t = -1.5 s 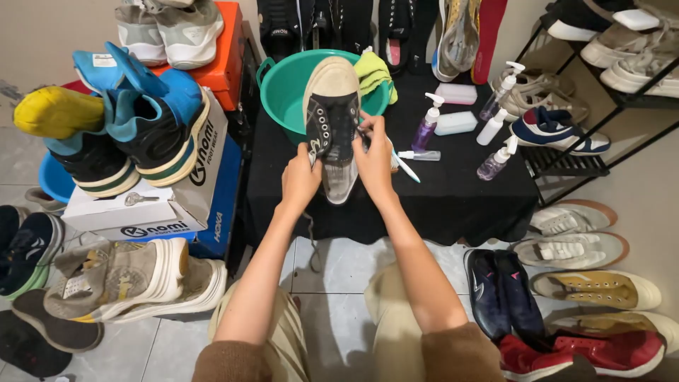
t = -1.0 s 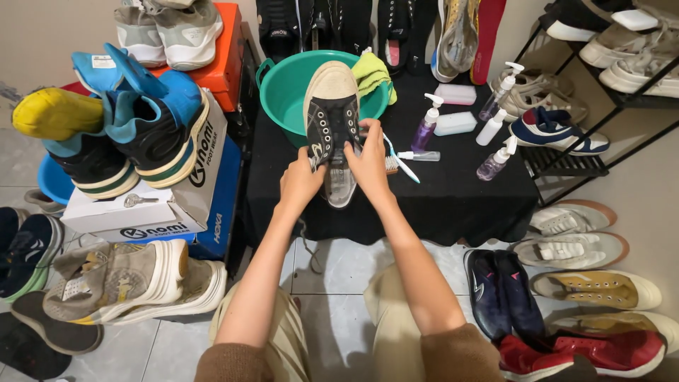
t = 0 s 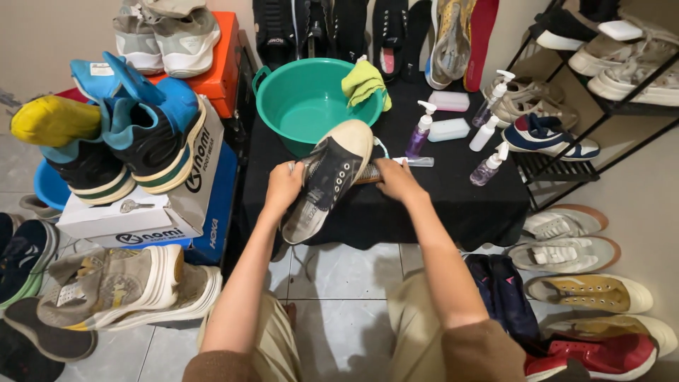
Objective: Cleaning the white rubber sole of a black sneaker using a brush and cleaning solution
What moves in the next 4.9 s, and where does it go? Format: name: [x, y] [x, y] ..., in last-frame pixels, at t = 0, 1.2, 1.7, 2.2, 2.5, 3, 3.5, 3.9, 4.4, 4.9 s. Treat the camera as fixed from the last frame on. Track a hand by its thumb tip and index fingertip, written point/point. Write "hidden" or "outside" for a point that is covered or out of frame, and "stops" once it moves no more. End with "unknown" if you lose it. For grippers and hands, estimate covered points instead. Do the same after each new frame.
black canvas sneaker with white toe cap: [329, 180] [335, 165] [345, 165] [346, 164] [350, 163] stops
grey shoelace: hidden [305, 223] [312, 212] [314, 211] [318, 212] stops
small wooden brush: [368, 173] [451, 158] [453, 155] stops
slim clear spray bottle: [417, 161] [417, 161] [417, 161] [425, 150] [492, 183] [503, 177] stops
purple pump bottle: [419, 134] [419, 134] [419, 134] [419, 134] [419, 134] [419, 134] [419, 134] [418, 128] [461, 128] [458, 123]
left hand: [298, 166]/[301, 174] [303, 160]/[306, 169] [315, 161]/[315, 172] [316, 161]/[316, 171] [320, 161]/[320, 169] stops
right hand: [379, 187]/[377, 162] [442, 172]/[459, 164] [427, 162]/[428, 148] [431, 167]/[435, 157] [487, 191]/[493, 189] [494, 183]/[507, 178] [438, 152]/[441, 142] [401, 149]/[400, 132] [443, 146]/[445, 129] [435, 144]/[440, 134]

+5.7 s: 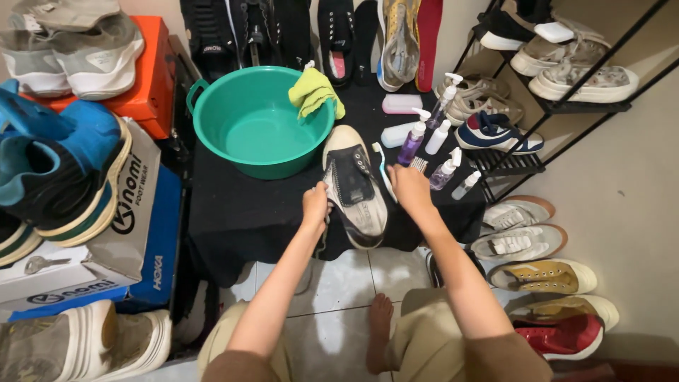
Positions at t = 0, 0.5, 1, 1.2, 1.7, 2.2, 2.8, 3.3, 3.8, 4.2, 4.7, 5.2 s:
grey shoelace: [323, 231] [336, 221] [243, 218] [273, 211] [287, 219] [222, 209] [301, 219] [217, 204] [288, 243] [222, 202] stops
left hand: [327, 186]/[328, 192] [329, 170]/[336, 182] [188, 165]/[230, 177] [249, 187]/[253, 199] [273, 190]/[294, 194] [159, 175]/[171, 191] [300, 203]/[306, 209] [185, 179]/[193, 185] [290, 205]/[306, 214] [231, 189]/[208, 181] [227, 193]/[195, 181] [238, 182]/[233, 189]
right hand: [389, 170]/[396, 177] [374, 166]/[381, 163] [316, 243]/[312, 243] [329, 206]/[323, 215] [299, 226]/[297, 225] [324, 206]/[318, 214] [318, 202]/[311, 198] [316, 229]/[313, 235] [297, 221]/[297, 216] [341, 178]/[349, 156] [373, 181]/[379, 179] [393, 173]/[387, 168]

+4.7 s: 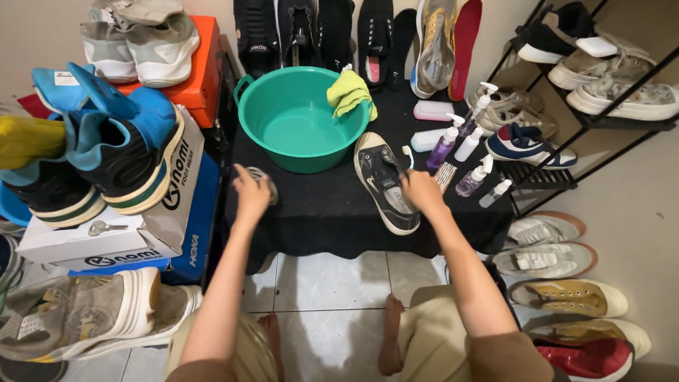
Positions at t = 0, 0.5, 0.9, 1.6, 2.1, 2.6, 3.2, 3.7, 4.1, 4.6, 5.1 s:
black canvas sneaker with white toe cap: [386, 183] [394, 174] [372, 146] [344, 143] [323, 149] [314, 148] [318, 151] [308, 165] [266, 214] [270, 211] [317, 194]
light blue scrub brush: [426, 140] [426, 140] [426, 140] [426, 140] [426, 140] [429, 133] [385, 116] [373, 184] [377, 223] [377, 226] [404, 179]
left hand: [265, 179]/[237, 166] [279, 168]/[274, 174] [358, 191]/[328, 156] [334, 179]/[313, 150] [318, 185]/[294, 157] [312, 184]/[290, 157] [313, 186]/[293, 159] [307, 183]/[283, 165] [284, 190]/[276, 173] [273, 180]/[282, 176] [310, 201]/[304, 181]
right hand: [401, 179]/[407, 178] [423, 171]/[417, 165] [412, 180]/[406, 160] [375, 170]/[367, 154] [407, 145]/[412, 138] [410, 140]/[408, 133] [386, 134]/[392, 106] [369, 174]/[378, 150] [372, 213]/[374, 193] [376, 214]/[377, 186] [425, 173]/[434, 168]

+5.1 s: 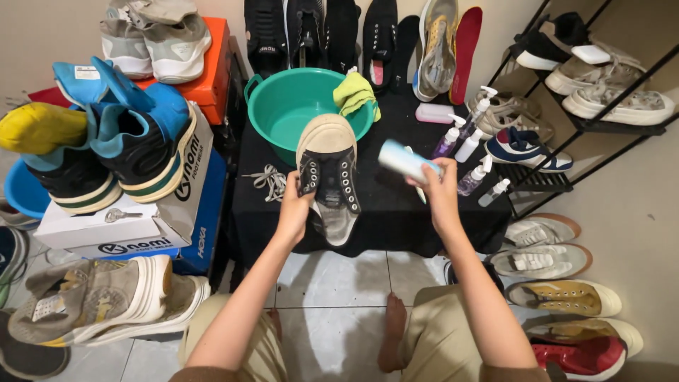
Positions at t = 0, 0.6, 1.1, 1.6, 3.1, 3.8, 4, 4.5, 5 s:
black canvas sneaker with white toe cap: [328, 178] [349, 169] [361, 163] [350, 158] [335, 157] [337, 158] [338, 158] [340, 160] [332, 156]
light blue scrub brush: [408, 162] [390, 168] [394, 165] [387, 165] [386, 145] [366, 150] [385, 145] [375, 161] [352, 166]
left hand: [318, 189]/[312, 171] [331, 181]/[321, 161] [341, 178]/[335, 169] [331, 178]/[333, 160] [328, 172]/[332, 172] [332, 176]/[336, 177] [332, 176]/[337, 176] [330, 175]/[338, 176] [325, 173]/[333, 173]
right hand: [425, 165]/[433, 161] [371, 184]/[391, 161] [376, 178]/[398, 158] [370, 179]/[391, 157] [389, 160]/[400, 134] [368, 167]/[381, 134] [381, 162]/[401, 130] [385, 165]/[378, 147] [348, 193]/[345, 154]

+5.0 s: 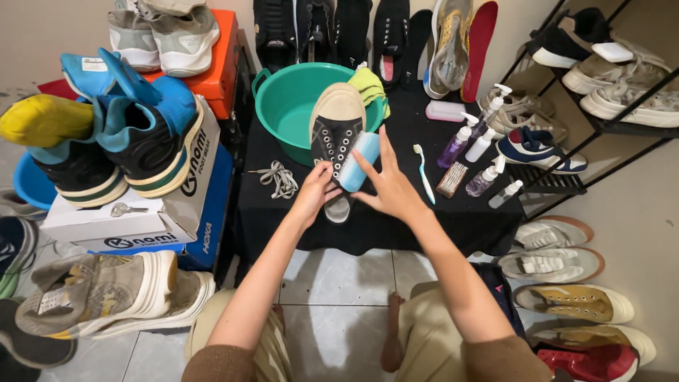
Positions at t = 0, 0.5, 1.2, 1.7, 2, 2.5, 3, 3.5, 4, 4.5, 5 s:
light blue scrub brush: [359, 161] [350, 179] [357, 173] [363, 164] [366, 169] [352, 177] [360, 161] [387, 147] [390, 152] [370, 168] [352, 181]
right hand: [354, 189]/[351, 149] [346, 207]/[340, 175] [347, 209]/[361, 171] [351, 191]/[363, 158] [354, 204]/[368, 168] [343, 207]/[347, 172] [345, 194]/[362, 153] [367, 175]/[394, 136] [367, 178]/[398, 140] [350, 200]/[376, 159] [344, 212]/[348, 177]

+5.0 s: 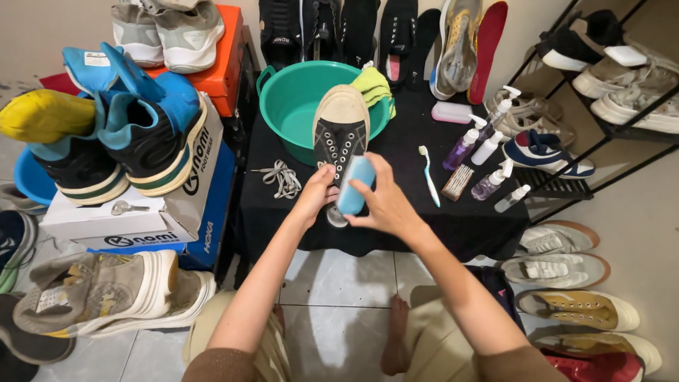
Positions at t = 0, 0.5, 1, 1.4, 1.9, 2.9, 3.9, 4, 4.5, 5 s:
black canvas sneaker with white toe cap: [341, 153] [341, 154] [338, 154] [340, 153] [338, 155] [333, 141] [323, 149] stops
light blue scrub brush: [355, 185] [367, 182] [375, 172] [377, 169] [394, 168] [351, 176] [331, 204] [326, 203] [342, 179] [342, 188]
left hand: [332, 170]/[339, 170] [333, 171]/[341, 171] [334, 170]/[340, 171] [334, 171]/[341, 171] [334, 172]/[340, 171] [326, 151]/[334, 150] [318, 156]/[321, 151] stops
right hand: [346, 215]/[351, 180] [355, 213]/[366, 177] [361, 201]/[378, 165] [360, 199]/[379, 160] [376, 196]/[399, 158] [333, 206]/[361, 164] [324, 233]/[341, 177] [322, 236]/[314, 203] [324, 213]/[343, 170] [328, 224]/[341, 179]

